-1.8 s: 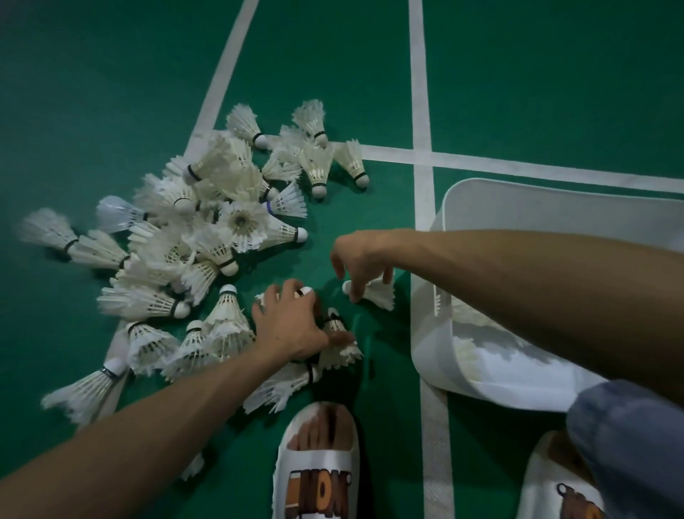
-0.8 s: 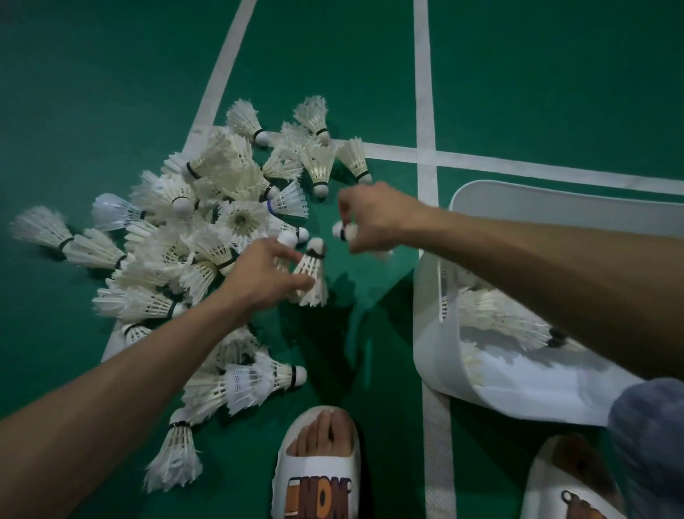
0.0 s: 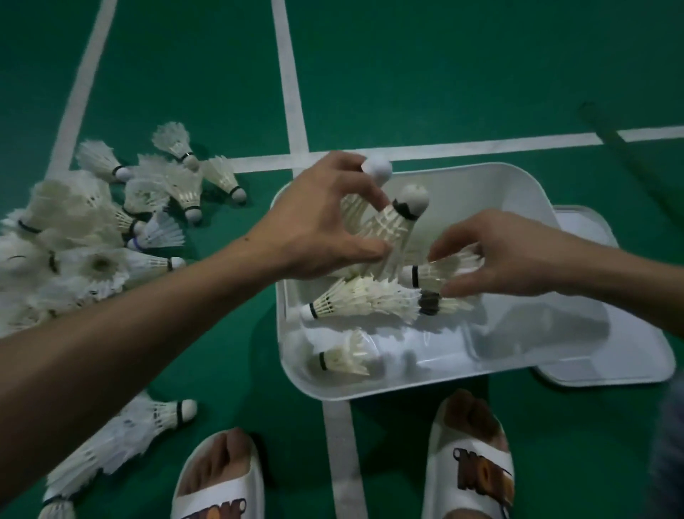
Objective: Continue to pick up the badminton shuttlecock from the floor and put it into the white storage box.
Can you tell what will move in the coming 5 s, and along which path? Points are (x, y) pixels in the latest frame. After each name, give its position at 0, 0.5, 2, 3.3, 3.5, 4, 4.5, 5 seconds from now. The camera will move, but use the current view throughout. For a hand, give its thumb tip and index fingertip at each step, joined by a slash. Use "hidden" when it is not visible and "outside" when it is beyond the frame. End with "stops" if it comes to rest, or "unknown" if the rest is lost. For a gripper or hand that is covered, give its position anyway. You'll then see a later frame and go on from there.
white feather shuttlecock: (440, 275) (403, 333) (366, 355) stops
feather shuttlecock with black band: (393, 225) (379, 250) (392, 248) (408, 350) (413, 353) (416, 355) (389, 354) (389, 356)
feather shuttlecock with bright white cork: (361, 193) (360, 226) (369, 225) (362, 236) (361, 238) (365, 239) (367, 242) (404, 292)
left hand: (393, 248)/(392, 207) (383, 267)/(382, 237) (401, 260)/(392, 240) (355, 253)/(388, 241) (355, 255)/(387, 241) (358, 255)/(391, 245) (370, 264)/(392, 242) (402, 293)/(389, 270)
right hand: (433, 288)/(424, 259) (403, 338)/(399, 307) (411, 281)/(410, 262) (406, 363)/(396, 319) (416, 371)/(394, 328) (436, 364)/(414, 328) (405, 361)/(385, 332) (425, 327)/(421, 291)

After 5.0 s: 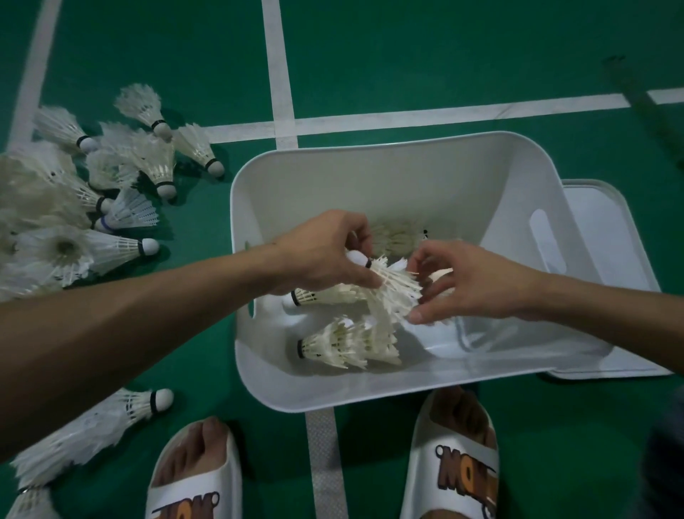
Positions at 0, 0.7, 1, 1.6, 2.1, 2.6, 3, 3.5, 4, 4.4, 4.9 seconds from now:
feather shuttlecock with bright white cork: (387, 281) (429, 339) (405, 338) (387, 340) (398, 340) (398, 340) hidden hidden hidden hidden hidden
white feather shuttlecock with dark band: (141, 405) (141, 405) (141, 405) (141, 405) (141, 405) (141, 405) (141, 405) (134, 406) (159, 357) (172, 311) (138, 196)
plastic shuttlecock with green band: (102, 423) (102, 423) (102, 423) (102, 423) (102, 423) (102, 423) (102, 423) (102, 423) (121, 383) (138, 371) (84, 256)
feather shuttlecock with green band: hidden hidden hidden hidden hidden hidden hidden (55, 357) (66, 347) (92, 334) (119, 293)
left hand: (384, 282)/(371, 256) (359, 350)/(400, 317) (355, 347)/(397, 315) (334, 325)/(387, 313) (348, 348)/(354, 324) (288, 231)/(295, 210) (89, 340)/(85, 305) (68, 384)/(86, 329) (109, 404)/(118, 335) (113, 373)/(127, 340) (64, 262)/(62, 222)
right hand: (408, 320)/(407, 279) (441, 346)/(428, 310) (413, 357)/(398, 309) (398, 357)/(381, 323) (411, 360)/(394, 316) (300, 243)/(302, 219) (76, 314)/(81, 282) (94, 439)/(70, 367) (129, 388)/(110, 328) (153, 325)/(125, 277) (81, 222)/(47, 142)

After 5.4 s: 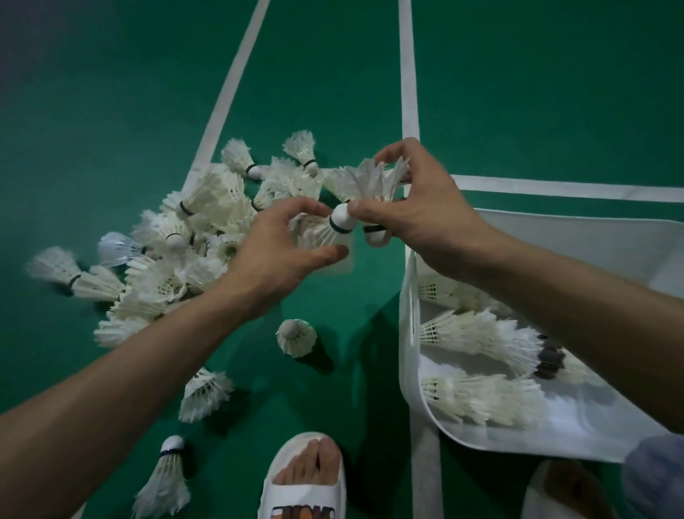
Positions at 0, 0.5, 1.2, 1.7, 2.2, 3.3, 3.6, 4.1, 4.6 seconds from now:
white feather shuttlecock with dark band: (377, 198) (543, 213) (612, 300) (605, 345) (596, 389) (549, 400) (550, 401) (538, 399) (534, 399)
plastic shuttlecock with green band: (332, 229) (493, 262) (517, 360) (523, 360) (464, 390) (456, 394) (454, 396) (445, 399) (453, 397)
ragged white feather shuttlecock: (309, 231) (467, 237) hidden hidden hidden hidden hidden hidden hidden
feather shuttlecock with green band: (364, 259) (481, 191) (529, 302) hidden hidden hidden hidden hidden hidden
left hand: (350, 248)/(333, 212) (490, 283)/(533, 199) (519, 372)/(591, 332) (515, 369)/(583, 332) (498, 415)/(546, 372) (465, 400)/(524, 374) (463, 403)/(522, 377) (445, 403)/(502, 373) (466, 412)/(505, 383)
right hand: (347, 201)/(372, 164) (521, 225)/(547, 138) (616, 286)/(593, 248) (610, 329)/(580, 304) (630, 412)/(591, 360) (574, 417)/(539, 381) (579, 400)/(537, 391) (566, 421)/(531, 383) (541, 420)/(537, 373)

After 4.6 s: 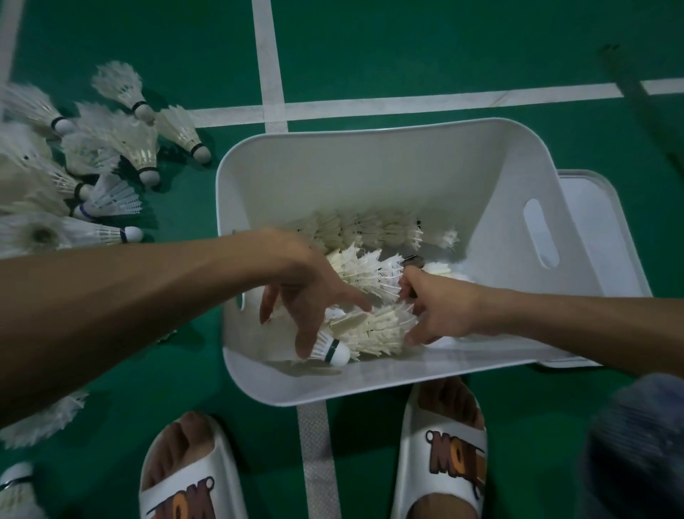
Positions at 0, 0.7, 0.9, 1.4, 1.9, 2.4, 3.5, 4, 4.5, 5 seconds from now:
plastic shuttlecock with green band: (315, 345) (370, 295) (382, 285) (448, 244) (451, 281) (443, 320) (421, 325) (427, 328) stops
ragged white feather shuttlecock: hidden hidden hidden (375, 284) (364, 334) (355, 335) (351, 333) (375, 310) (392, 286) (398, 279)
left hand: (315, 359)/(367, 318) (378, 306)/(404, 267) (389, 307)/(394, 279) (389, 284)/(393, 271) (353, 344)/(421, 286) (346, 346)/(405, 306) (345, 340)/(403, 301) (368, 315)/(401, 278) (402, 302)/(401, 267) (407, 293)/(405, 269)
right hand: (405, 344)/(400, 300) (391, 302)/(386, 269) (399, 297)/(396, 273) (443, 223)/(440, 216) (421, 291)/(424, 279) (429, 327)/(443, 305) (424, 332)/(410, 306) (434, 307)/(429, 275) (402, 319)/(379, 237) (403, 303)/(392, 247)

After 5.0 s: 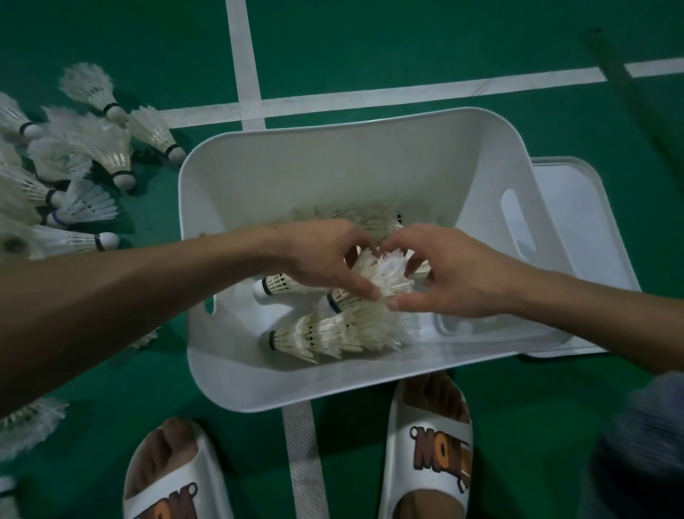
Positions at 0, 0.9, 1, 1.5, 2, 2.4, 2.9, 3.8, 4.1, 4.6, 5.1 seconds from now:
ragged white feather shuttlecock: (374, 278) (443, 305) (442, 303) (416, 316) (422, 318) stops
feather shuttlecock with green band: (347, 303) (333, 320) (330, 318) (326, 319) (322, 314) (362, 305) (417, 283) (461, 292) (465, 288) (447, 308) (446, 313)
left hand: (385, 291)/(384, 267) (353, 358)/(417, 307) (353, 356)/(419, 307) (353, 346)/(400, 293) (341, 337)/(348, 305) (344, 328)/(376, 298) (410, 303)/(407, 274) (376, 317)/(421, 287) (380, 320)/(430, 294) (390, 327)/(437, 282) (328, 349)/(394, 290)
right hand: (380, 302)/(370, 245) (462, 311)/(437, 283) (459, 313)/(432, 280) (416, 336)/(410, 296) (434, 344)/(403, 294) (427, 344)/(399, 293) (431, 311)/(408, 262) (482, 299)/(454, 277) (479, 295)/(460, 274) (449, 333)/(427, 286) (456, 320)/(430, 293)

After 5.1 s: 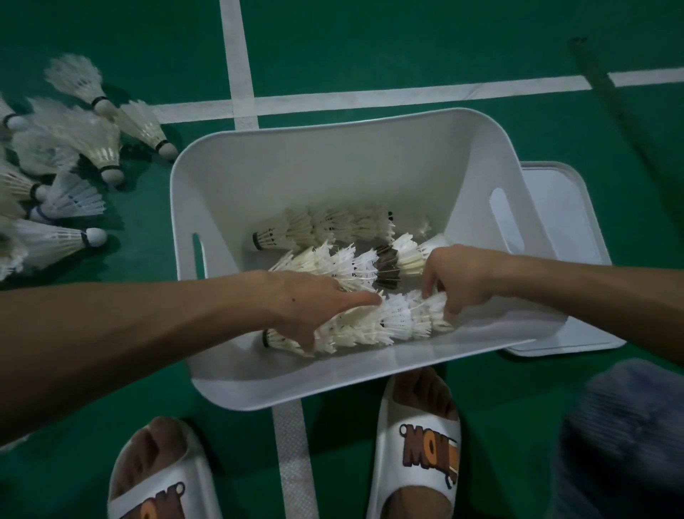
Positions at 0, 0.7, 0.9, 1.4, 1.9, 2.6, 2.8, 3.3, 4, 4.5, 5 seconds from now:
white feather shuttlecock: hidden hidden hidden (110, 325) (110, 325) (91, 275) (96, 259) (119, 243) (97, 205) (99, 215) (80, 173)
plastic shuttlecock with blue band: (69, 198) (69, 198) (69, 198) (69, 198) (69, 198) (69, 198) (69, 198) (74, 195) (40, 189) (12, 187) outside
cream feather shuttlecock with dark band: (64, 240) (64, 240) (64, 240) (64, 240) (64, 240) (64, 240) (76, 245) (97, 240) (41, 285) (59, 297) (8, 243)
left hand: (320, 347)/(386, 288) (321, 339)/(387, 289) (320, 338)/(364, 286) (108, 226)/(92, 174) outside (22, 279)/(34, 214) (43, 273)/(48, 222) (84, 255)/(88, 219) (9, 231)/(15, 179) (22, 239)/(25, 176) outside
right hand: (446, 318)/(421, 291) (432, 317)/(418, 289) (430, 311)/(426, 277) (58, 237)/(96, 197) (50, 347)/(34, 295) (70, 261)/(46, 248) (62, 256)/(44, 233) (59, 251)/(62, 218) outside/(32, 161) (2, 199)/(31, 179) outside/(15, 112)

